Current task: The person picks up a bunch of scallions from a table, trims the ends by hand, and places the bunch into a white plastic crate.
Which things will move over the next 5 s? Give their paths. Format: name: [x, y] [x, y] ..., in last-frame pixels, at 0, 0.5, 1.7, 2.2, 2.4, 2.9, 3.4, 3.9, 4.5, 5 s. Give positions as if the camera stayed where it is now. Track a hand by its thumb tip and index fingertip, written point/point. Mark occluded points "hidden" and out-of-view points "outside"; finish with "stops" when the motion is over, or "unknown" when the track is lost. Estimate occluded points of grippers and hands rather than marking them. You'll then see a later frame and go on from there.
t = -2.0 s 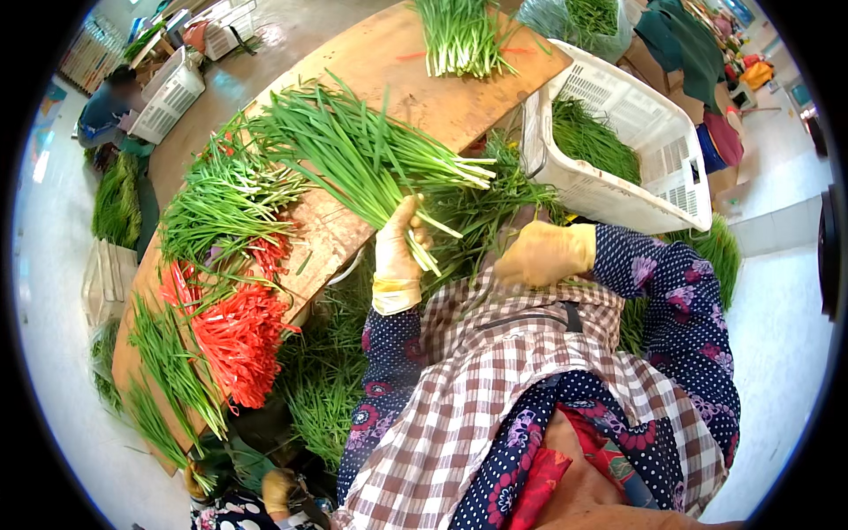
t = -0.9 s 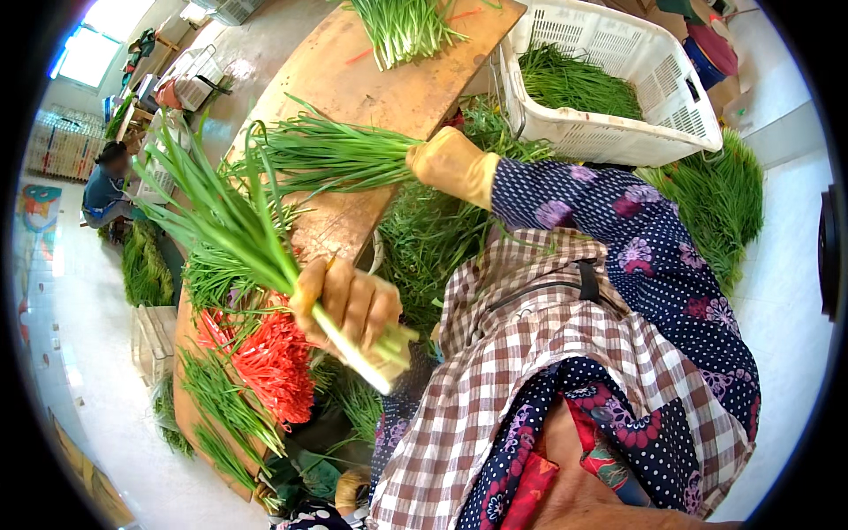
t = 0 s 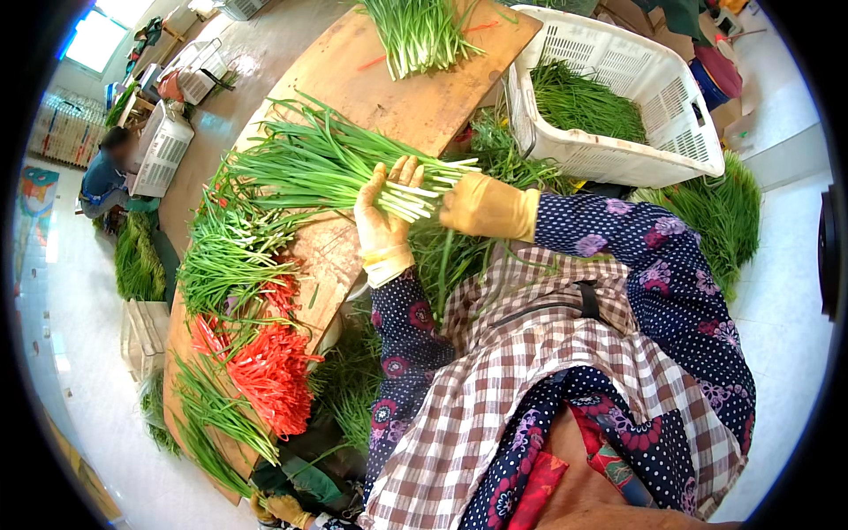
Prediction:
bunch of green scallions: [329, 179] [319, 200] [355, 191] [349, 189] [347, 192] [338, 199] stops
left hand: [377, 174]/[383, 165] [363, 218]/[370, 205] [406, 200]/[410, 197] [404, 204]/[410, 200] [401, 206]/[408, 198] [389, 210]/[400, 204] stops
right hand: [456, 213]/[459, 212] [533, 200]/[531, 185] [447, 209]/[450, 193] [411, 209]/[424, 209] [417, 193]/[423, 189] [469, 221]/[469, 219] [456, 263]/[461, 255] [439, 242]/[442, 236] [431, 237]/[441, 231] [452, 267]/[435, 241]

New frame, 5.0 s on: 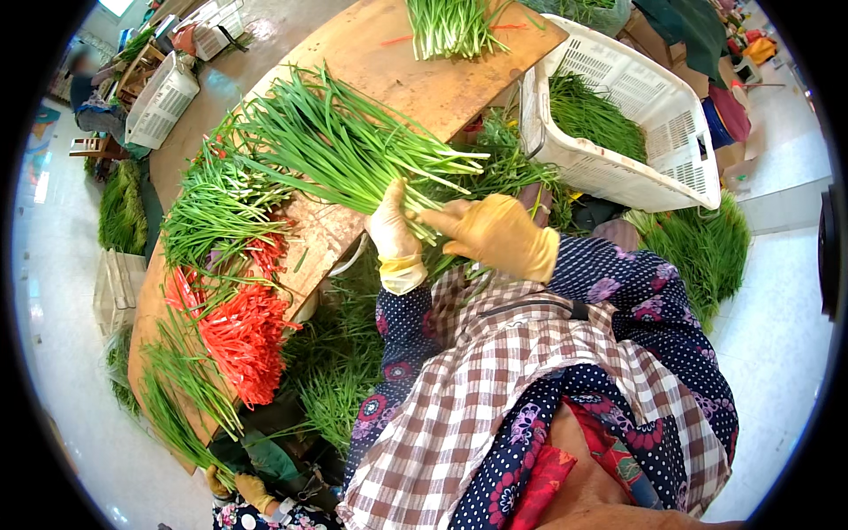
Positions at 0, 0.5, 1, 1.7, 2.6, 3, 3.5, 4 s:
bunch of green scallions: [342, 159] [331, 163] [322, 161] [323, 149] [329, 172] [340, 177] stops
left hand: [395, 181]/[399, 177] [391, 186]/[397, 182] [361, 197]/[374, 185] [376, 168]/[392, 159] [372, 213]/[385, 206] [397, 210]/[401, 214] [398, 208]/[405, 206] [396, 206]/[405, 203]
right hand: [450, 248]/[437, 219] [494, 209]/[496, 205] [436, 178]/[437, 174] [526, 208]/[525, 203] [431, 215]/[444, 207] [415, 212]/[427, 207] [466, 197]/[471, 203] [401, 223]/[416, 222]

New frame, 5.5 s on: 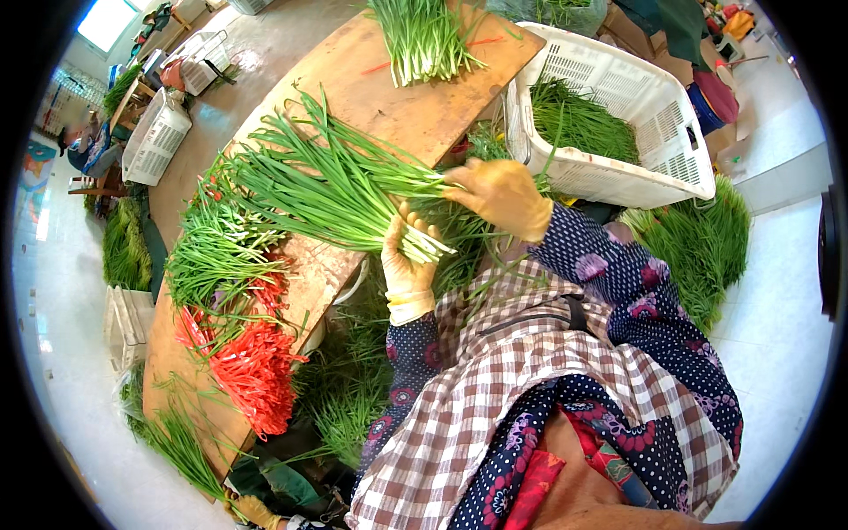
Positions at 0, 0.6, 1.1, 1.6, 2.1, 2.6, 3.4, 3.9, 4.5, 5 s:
bunch of green scallions: [331, 199] [346, 186] [349, 182] [345, 181] [332, 192] [339, 189] [339, 183] [326, 192] [333, 192] [335, 189]
left hand: [394, 221]/[401, 208] [412, 201]/[416, 199] [412, 195]/[415, 198] [406, 202]/[412, 200] [382, 225]/[386, 216] [391, 218]/[401, 208] [387, 207]/[400, 196] [364, 232]/[380, 199] [384, 221]/[398, 200] [387, 217]/[407, 197]
right hand: [451, 194]/[458, 182] [434, 186]/[431, 176] [428, 184]/[432, 183] [420, 184]/[422, 183] [430, 177]/[430, 178] [408, 202]/[416, 185] [449, 144]/[442, 147] [469, 220]/[470, 225] [417, 206]/[436, 226] [413, 217]/[436, 231]

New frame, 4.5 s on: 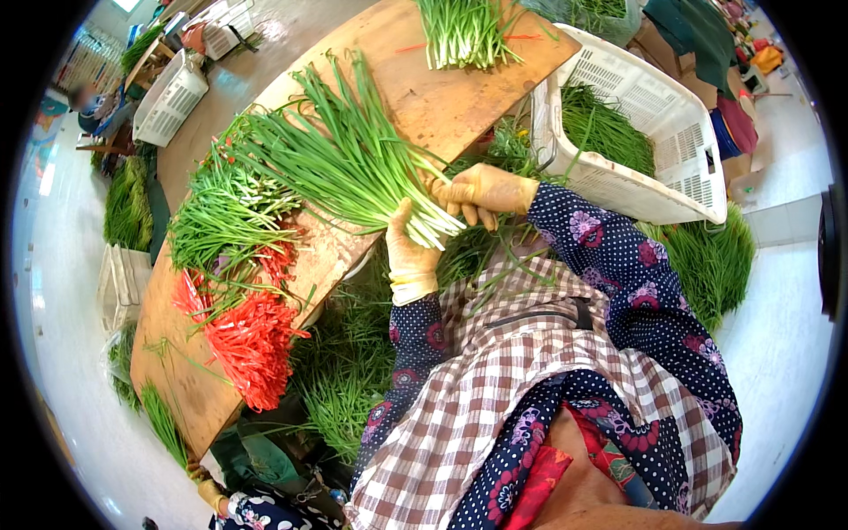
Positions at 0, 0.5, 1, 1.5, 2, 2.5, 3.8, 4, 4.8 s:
left hand: [405, 201]/[420, 182] [408, 197]/[429, 180] [410, 202]/[427, 189] [406, 201]/[420, 188] [400, 205]/[415, 185] [394, 213]/[406, 207] [399, 208]/[405, 198] [378, 210]/[394, 187] [425, 184]/[433, 171]
right hand: [440, 190]/[457, 213] [435, 201]/[456, 218] [439, 201]/[439, 188] [426, 190]/[438, 200] [472, 201]/[489, 216] [413, 194]/[420, 208] [471, 204]/[470, 208] [532, 227]/[533, 215] [456, 171]/[449, 157]

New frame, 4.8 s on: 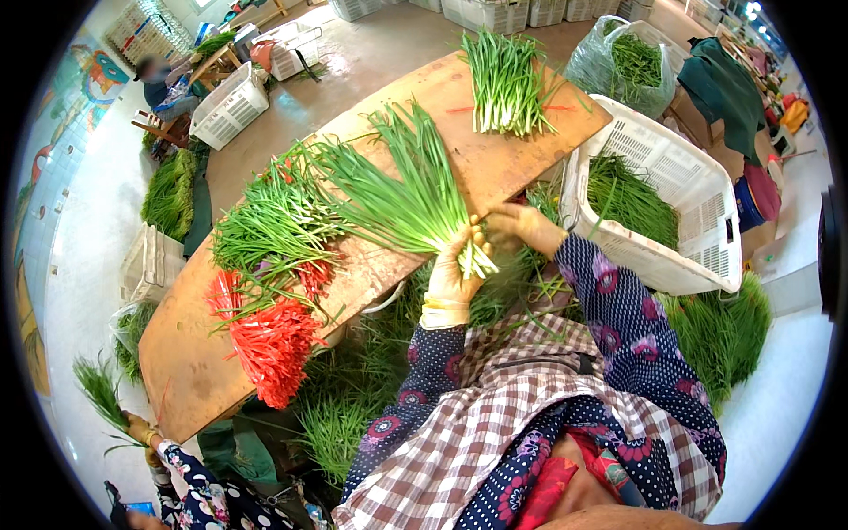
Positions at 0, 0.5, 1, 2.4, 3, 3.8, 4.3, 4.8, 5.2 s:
bunch of green scallions: [413, 196] [448, 221] [455, 224] [435, 26] [523, 67] [524, 86] [521, 88] [521, 76] [521, 76]
left hand: [464, 230]/[472, 220] [520, 290]/[527, 280] [468, 243]/[470, 235] [439, 70]/[438, 63] [513, 31]/[519, 44] [523, 67]/[499, 44] [545, 97]/[549, 88] unknown
right hand: [492, 222]/[487, 211] [469, 276]/[467, 225] [474, 259]/[490, 225] [431, 110]/[450, 61] [514, 46]/[513, 51] [528, 78]/[532, 84] [545, 98]/[538, 100] [532, 142]/[550, 146] [560, 151]/[567, 172]

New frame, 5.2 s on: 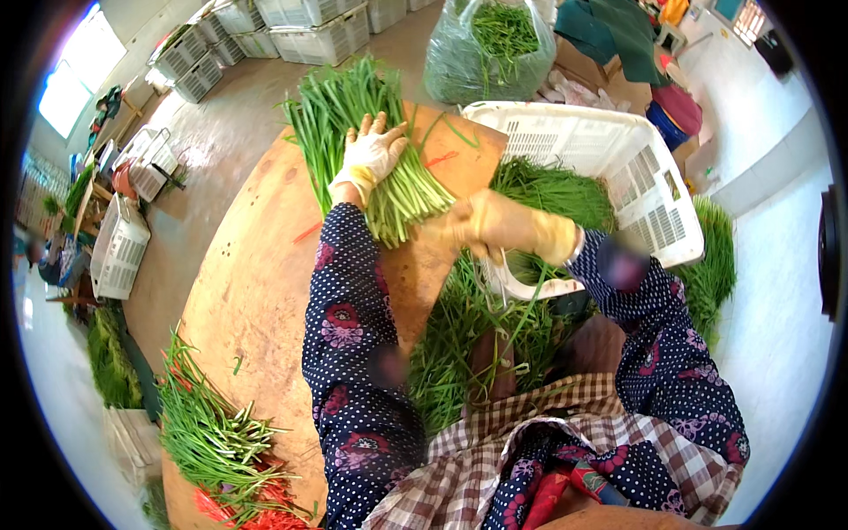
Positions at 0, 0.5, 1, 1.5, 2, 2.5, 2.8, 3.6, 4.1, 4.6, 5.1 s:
left hand: [403, 143]/[403, 124] [336, 115]/[321, 90] [300, 129]/[289, 104] [424, 322]/[388, 287] [463, 283]/[444, 269] [501, 244]/[493, 209] [512, 234]/[507, 195] [508, 194]/[492, 189] [515, 204]/[503, 198] [519, 212]/[509, 199] [518, 205]/[505, 191]
right hand: [438, 236]/[456, 247] [466, 357]/[447, 346] [509, 220]/[493, 187] [507, 289]/[490, 269] [484, 273]/[465, 242] [458, 181]/[460, 166] [473, 205]/[473, 193] [503, 223]/[495, 218] [483, 202]/[469, 182] [485, 204]/[485, 198] [493, 187]/[489, 183]

